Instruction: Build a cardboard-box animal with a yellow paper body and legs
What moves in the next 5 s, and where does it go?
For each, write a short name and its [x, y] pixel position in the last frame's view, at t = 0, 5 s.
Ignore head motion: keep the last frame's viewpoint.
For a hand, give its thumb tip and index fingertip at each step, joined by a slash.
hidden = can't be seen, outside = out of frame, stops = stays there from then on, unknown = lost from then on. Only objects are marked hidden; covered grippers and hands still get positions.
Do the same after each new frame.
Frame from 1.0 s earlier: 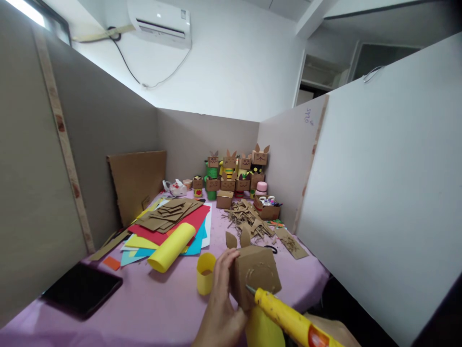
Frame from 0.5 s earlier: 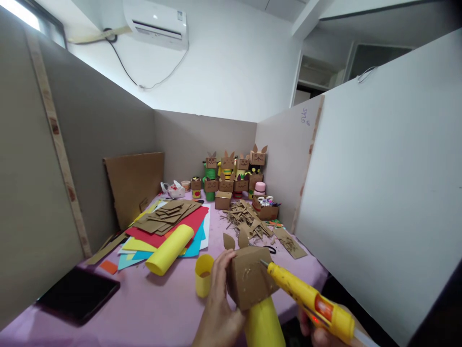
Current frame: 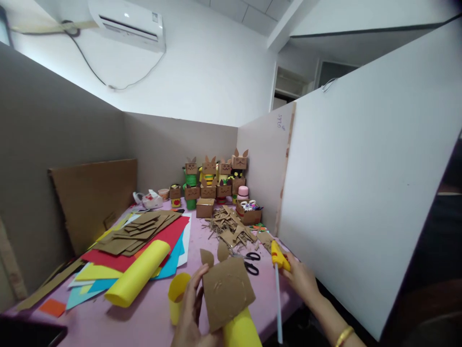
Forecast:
yellow hot glue gun: [279, 257] [267, 256]

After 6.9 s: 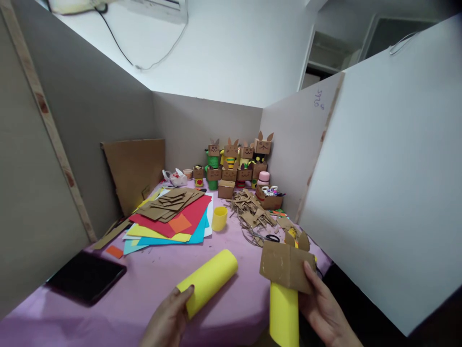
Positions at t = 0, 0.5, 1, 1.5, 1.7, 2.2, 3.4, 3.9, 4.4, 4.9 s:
cardboard box head with ears and a yellow leg: [287, 266] [285, 268] [292, 258] [301, 256] [302, 252] [300, 255] [292, 274] stops
long yellow paper tube: [207, 281] [213, 275] [224, 264] [226, 257] [250, 252] [287, 241] [310, 264] [308, 262] [314, 267] [312, 268]
left hand: [199, 287]/[201, 276] [196, 303]/[200, 304] [203, 266]/[201, 261] [224, 293]/[201, 256] [244, 297]/[222, 249] [267, 231]/[270, 241] [286, 242]/[290, 257] [289, 243]/[293, 255] [292, 247]/[297, 262] [293, 249]/[298, 265]
right hand: [302, 263]/[289, 257] [299, 264]/[287, 258] [304, 257]/[294, 251] [322, 253]/[300, 253] [318, 247]/[298, 249] [314, 252]/[287, 252] [305, 262]/[281, 268] [308, 263]/[280, 268] stops

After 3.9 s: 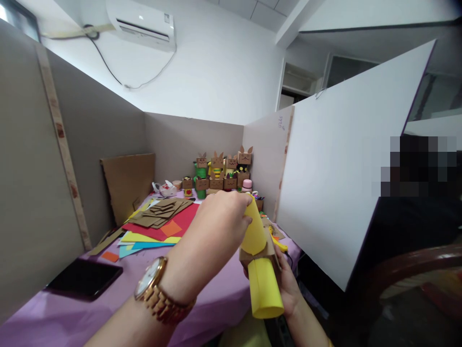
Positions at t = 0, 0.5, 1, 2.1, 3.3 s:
long yellow paper tube: [252, 226] [254, 227] [253, 228] [256, 231] [252, 242]
left hand: [243, 217]/[244, 223] [244, 219]/[245, 225] [244, 220]/[246, 227] [246, 224]/[246, 228] [242, 246]/[234, 259]

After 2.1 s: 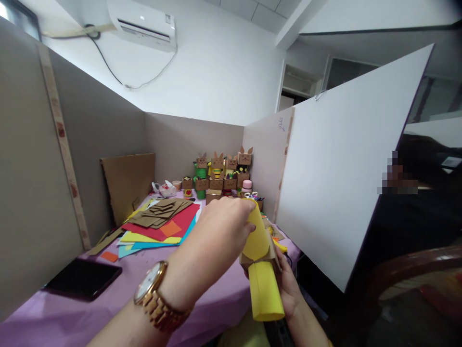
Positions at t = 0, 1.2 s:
long yellow paper tube: [256, 231] [252, 242]
left hand: [246, 224]/[246, 228] [242, 246]/[234, 259]

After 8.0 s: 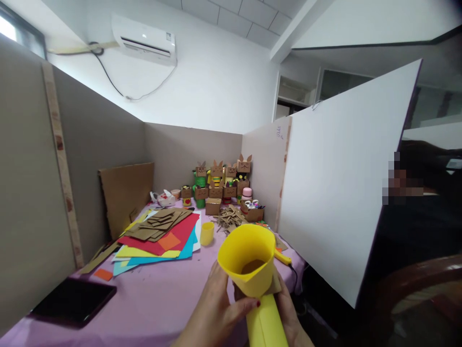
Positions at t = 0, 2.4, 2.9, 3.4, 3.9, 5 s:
cardboard box head with ears and a yellow leg: [262, 284] hidden [254, 263] [253, 257] [248, 248] [246, 246]
long yellow paper tube: [248, 259] hidden [210, 259] [211, 259] [211, 255] [210, 252]
short yellow paper tube: [207, 233] [201, 244] [197, 271] [198, 274] [202, 270] [202, 267]
left hand: [255, 299]/[248, 271] [211, 242]/[196, 229] [206, 278]/[187, 258] [195, 277]/[194, 263] [197, 274]/[197, 266] [203, 269]/[193, 262]

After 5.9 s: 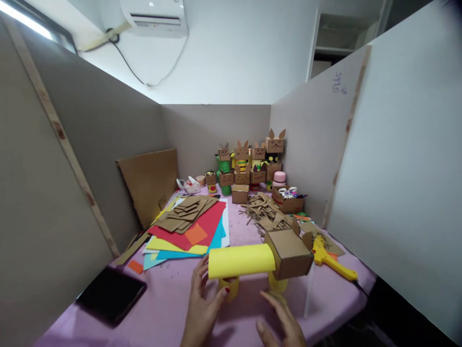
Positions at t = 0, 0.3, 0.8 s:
left hand: [222, 283]/[211, 263] [235, 287]/[222, 257] [229, 288]/[230, 267]

